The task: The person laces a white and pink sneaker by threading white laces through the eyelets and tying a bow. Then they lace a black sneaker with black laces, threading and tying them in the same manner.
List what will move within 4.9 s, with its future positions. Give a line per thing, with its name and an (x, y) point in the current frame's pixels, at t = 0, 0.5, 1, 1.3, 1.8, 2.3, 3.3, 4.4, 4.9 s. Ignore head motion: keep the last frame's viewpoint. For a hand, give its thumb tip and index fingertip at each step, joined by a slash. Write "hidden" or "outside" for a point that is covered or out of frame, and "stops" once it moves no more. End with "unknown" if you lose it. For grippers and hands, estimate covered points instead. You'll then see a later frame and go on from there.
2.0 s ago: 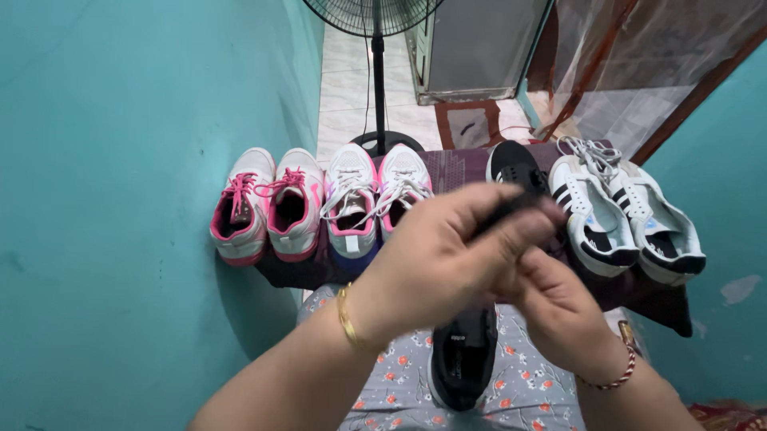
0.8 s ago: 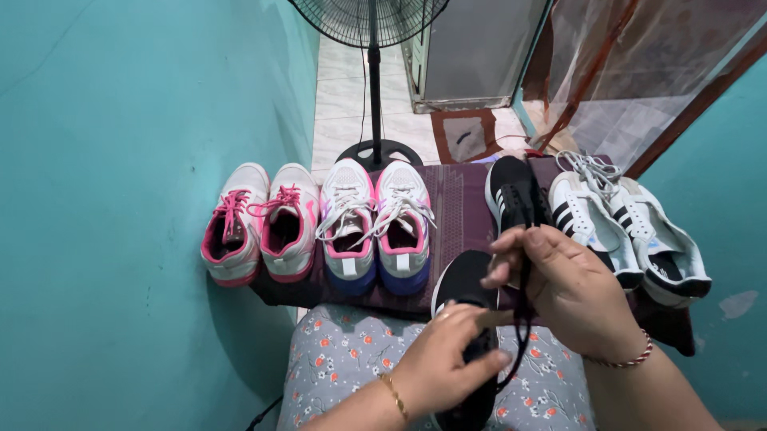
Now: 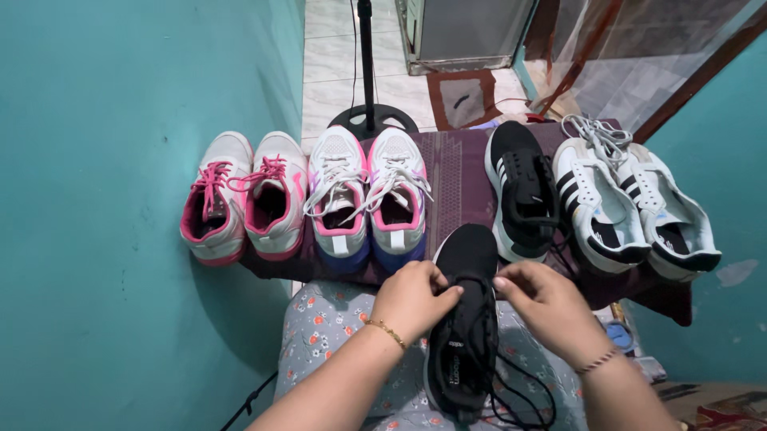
black shoelace: (509, 377) (506, 376) (510, 364) (506, 369) (507, 365) (503, 362) (516, 362) (481, 165) (488, 184)
left hand: (460, 293)/(438, 289) (448, 301)/(436, 305) (445, 304)/(433, 308) (446, 303)/(432, 308) (445, 313)/(435, 316) (442, 329)/(448, 333) (483, 320)/(497, 310) outside (512, 132)/(564, 165)
right hand: (497, 288)/(500, 281) (466, 278)/(469, 274) (485, 279)/(490, 279) (469, 283)/(474, 274) (487, 275)/(488, 268) (479, 388)/(508, 322) (561, 351)/(529, 292) (489, 248)/(469, 252) (525, 230)/(510, 208)

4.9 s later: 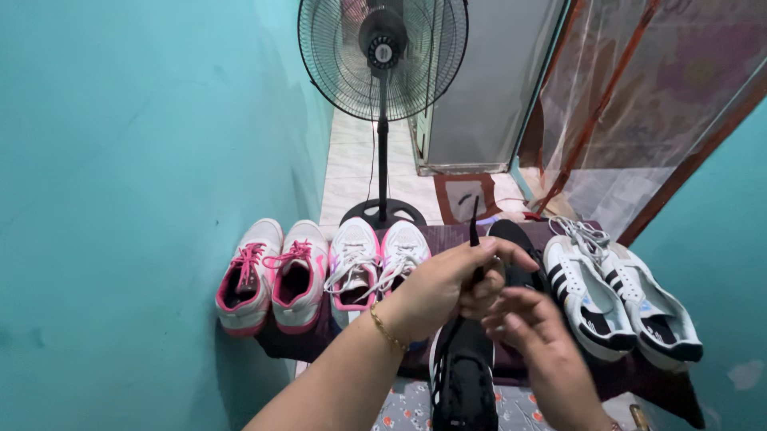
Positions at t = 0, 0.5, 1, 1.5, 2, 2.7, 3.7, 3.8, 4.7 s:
black sneaker with white stripes: (464, 381) (464, 381) (464, 381) (464, 381) (464, 381) (464, 381) (473, 417) stops
black shoelace: (475, 278) (512, 256) (527, 365) outside outside outside (498, 373) (471, 368) (476, 372)
left hand: (490, 240)/(530, 266) (505, 281)/(519, 236) (487, 403)/(494, 398) outside outside outside (457, 381)/(454, 360) (457, 382)/(455, 361) (455, 393)/(459, 367)
right hand: (512, 318)/(499, 298) (520, 300)/(508, 291) (641, 286)/(621, 287) outside/(498, 426) outside outside (490, 376)/(497, 369) (478, 380)/(485, 363) (499, 378)/(508, 391)

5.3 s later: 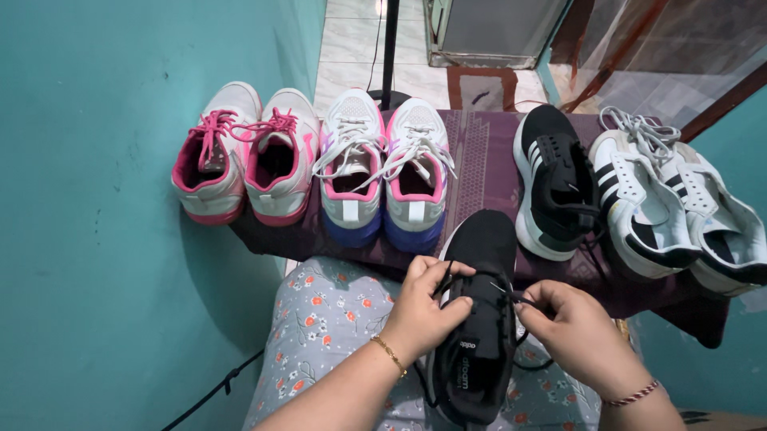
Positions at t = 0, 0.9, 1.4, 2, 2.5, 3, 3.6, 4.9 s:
black shoelace: (503, 292) (511, 285) (506, 279) (472, 278) (459, 275) (464, 282) (450, 281) (463, 301)
left hand: (468, 303)/(468, 272) (474, 327)/(453, 318) (473, 340)/(466, 311) (473, 331)/(458, 310) (445, 286)/(448, 283) (457, 295)/(458, 283) (447, 292)/(449, 279) (452, 287)/(452, 275)
right hand: (515, 309)/(521, 317) (531, 289)/(530, 282) (513, 279)/(513, 273) (488, 283)/(489, 276) (485, 275)/(482, 265) (488, 275)/(480, 268) (480, 294)/(464, 280) outside

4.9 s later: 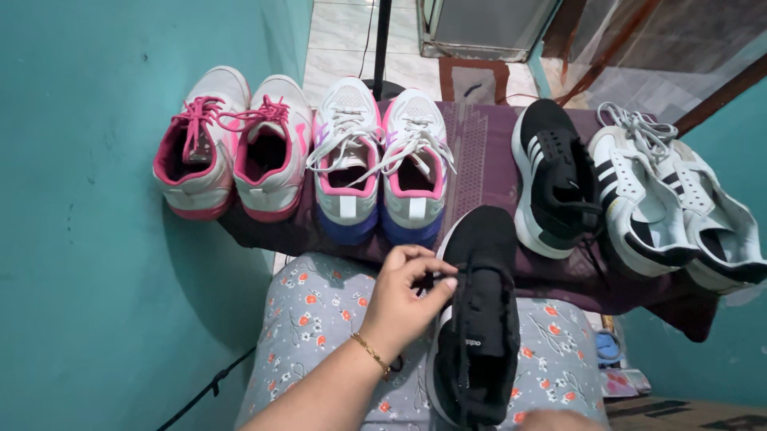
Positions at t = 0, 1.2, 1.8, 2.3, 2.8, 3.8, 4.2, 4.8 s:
black shoelace: (461, 299) (436, 320) (467, 282) (474, 274) (466, 285) (457, 289) (447, 298) (476, 286)
left hand: (451, 285)/(450, 272) (415, 378)/(408, 369) (469, 300)/(453, 288) (463, 289)/(452, 291) (445, 302)/(439, 293) (463, 303)/(447, 293) (436, 306)/(445, 294) (460, 387)/(475, 352)
right hand: outside (491, 321)/(517, 272) (482, 293)/(487, 280) (495, 280)/(501, 274) (483, 293)/(486, 277) (483, 283)/(492, 273) (482, 292)/(489, 284) (490, 315)/(504, 266)

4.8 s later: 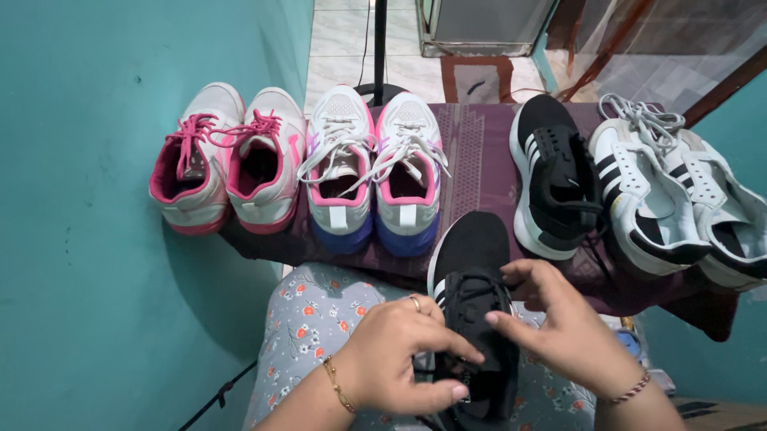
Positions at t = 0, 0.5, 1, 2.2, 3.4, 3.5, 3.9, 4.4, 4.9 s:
black shoelace: (470, 293) (451, 304) (464, 294) (470, 292) (489, 291) (486, 289) (485, 284) (489, 294) (487, 291)
left hand: (454, 398)/(470, 361) (466, 320)/(444, 303) (456, 310)/(439, 307) (467, 363)/(474, 325) (485, 314)/(483, 300) (487, 315)/(486, 303) (492, 315)/(487, 304) (491, 316)/(482, 307) (489, 335)/(473, 337)
right hand: (491, 321)/(505, 270) (476, 296)/(476, 284) (482, 296)/(487, 287) (490, 290)/(486, 277) (507, 275)/(503, 273) (499, 279)/(496, 281) (497, 279)/(494, 284) (500, 295)/(504, 293) (501, 324)/(494, 302)

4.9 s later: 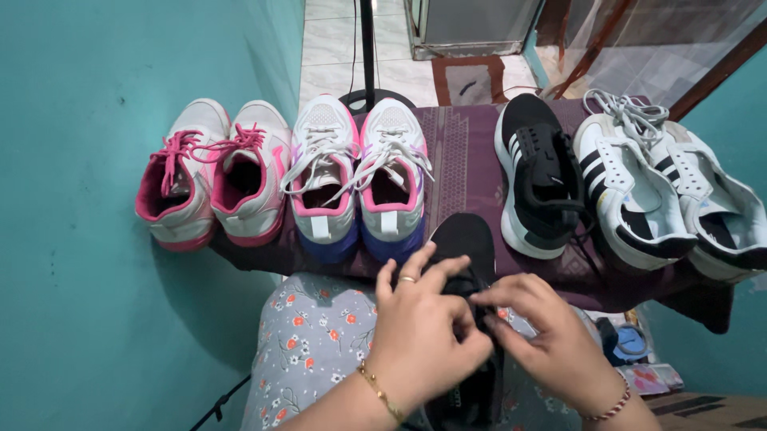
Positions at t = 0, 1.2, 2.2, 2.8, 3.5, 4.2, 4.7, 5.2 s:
black sneaker with white stripes: (470, 316) (466, 326) (468, 327) (471, 327) (467, 324) (468, 327) stops
black shoelace: (473, 293) (481, 293) (488, 307) (508, 309) (472, 290) (499, 311) (514, 312) (480, 300)
left hand: (476, 338)/(460, 340) (457, 290)/(442, 282) (474, 299)/(473, 293) (466, 308)/(478, 263) (465, 291)/(463, 286) (471, 293)/(465, 300) (479, 313)/(471, 309) (456, 312)/(444, 287)
right hand: (490, 326)/(482, 303) (502, 326)/(510, 307) (495, 318)/(503, 305) (508, 340)/(521, 335) (476, 299)/(481, 288) (495, 328)/(503, 316) (502, 359)/(513, 346) (520, 338)/(525, 323)

